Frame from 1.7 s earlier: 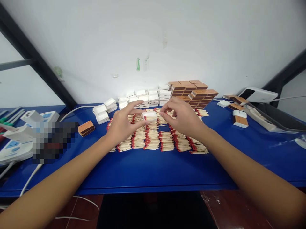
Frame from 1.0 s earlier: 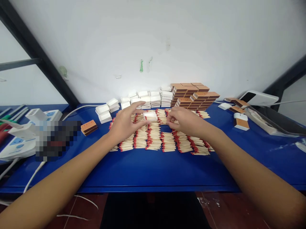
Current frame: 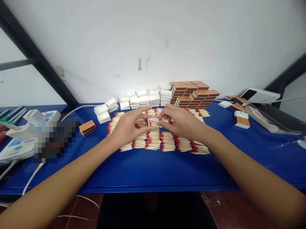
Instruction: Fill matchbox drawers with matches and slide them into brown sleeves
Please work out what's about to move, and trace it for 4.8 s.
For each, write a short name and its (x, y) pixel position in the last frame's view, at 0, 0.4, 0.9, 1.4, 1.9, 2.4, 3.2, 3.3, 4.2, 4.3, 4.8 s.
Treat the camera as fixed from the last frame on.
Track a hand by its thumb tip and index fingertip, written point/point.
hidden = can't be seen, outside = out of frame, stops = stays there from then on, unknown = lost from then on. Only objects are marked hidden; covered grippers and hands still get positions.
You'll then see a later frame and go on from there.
left hand: (155, 128)/(153, 109) (155, 128)/(152, 108) (150, 122)/(146, 105) stops
right hand: (158, 122)/(161, 122) (159, 121)/(161, 123) (166, 132)/(170, 133) (168, 130)/(170, 134) (166, 129)/(168, 131) (169, 130)/(170, 133) (167, 131)/(168, 132) stops

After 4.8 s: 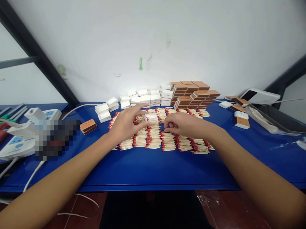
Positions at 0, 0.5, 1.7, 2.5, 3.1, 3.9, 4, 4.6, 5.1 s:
small bunch of red-tipped matches: hidden hidden hidden (165, 128) (164, 128) (154, 120) hidden hidden hidden
left hand: (151, 123)/(149, 106) (151, 124)/(149, 106) (151, 123)/(148, 105) (152, 123)/(149, 106) (152, 123)/(150, 106) (157, 127)/(154, 108) (156, 126)/(152, 107) (152, 124)/(149, 106) (152, 125)/(150, 107)
right hand: (167, 131)/(169, 132) (166, 130)/(168, 132) (165, 129)/(169, 130) (165, 132)/(171, 134) (167, 131)/(171, 132) (160, 120)/(160, 122) (161, 118)/(162, 121) (166, 132)/(169, 133) (167, 131)/(170, 133)

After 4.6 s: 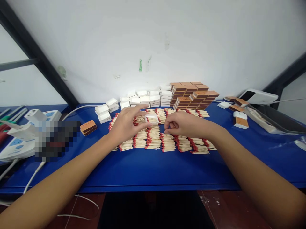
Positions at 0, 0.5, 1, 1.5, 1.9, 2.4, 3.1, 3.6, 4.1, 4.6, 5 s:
small bunch of red-tipped matches: hidden (164, 130) (164, 130) (163, 129) (164, 132) (163, 131) (164, 131) (165, 123) (155, 120) hidden hidden
right hand: (166, 132)/(169, 134) (167, 131)/(169, 133) (169, 131)/(170, 133) (165, 129)/(165, 129) (166, 134)/(168, 135) (165, 129)/(170, 133) (168, 132)/(170, 134) (167, 121)/(172, 123) (160, 118)/(161, 120) (160, 129)/(160, 131) (160, 128)/(161, 131)

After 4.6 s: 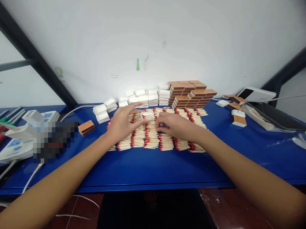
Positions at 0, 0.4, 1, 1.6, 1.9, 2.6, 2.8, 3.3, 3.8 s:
left hand: (147, 121)/(143, 104) (147, 122)/(144, 105) (152, 126)/(149, 108) (147, 117)/(141, 104) stops
right hand: (158, 129)/(158, 130) (158, 128)/(159, 131) (159, 119)/(160, 121) (159, 121)/(161, 123) (158, 128)/(158, 129) (158, 127)/(160, 130) (158, 126)/(161, 129) (155, 127)/(157, 130) (156, 125)/(159, 128)

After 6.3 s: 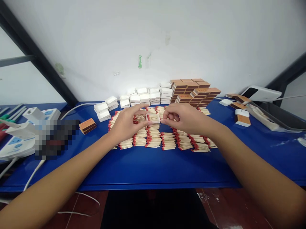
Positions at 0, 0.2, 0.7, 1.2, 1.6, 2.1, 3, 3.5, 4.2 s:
small bunch of red-tipped matches: hidden hidden hidden (164, 130) (163, 129) (163, 128) (164, 123) (158, 119) hidden
right hand: (162, 121)/(167, 123) (165, 131)/(169, 131) (164, 130)/(169, 132) (164, 131)/(171, 132) (165, 129)/(169, 132) (166, 130)/(168, 132) (167, 123)/(172, 125) (162, 117)/(168, 122) (166, 130)/(171, 132)

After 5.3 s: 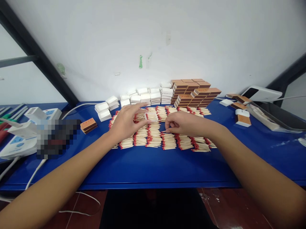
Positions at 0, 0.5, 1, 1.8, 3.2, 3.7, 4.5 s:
red-tipped match: (164, 132) (164, 130) (162, 124) hidden hidden hidden hidden
right hand: (167, 131)/(170, 133) (169, 130)/(169, 132) (164, 123)/(167, 126) (164, 129)/(168, 130) stops

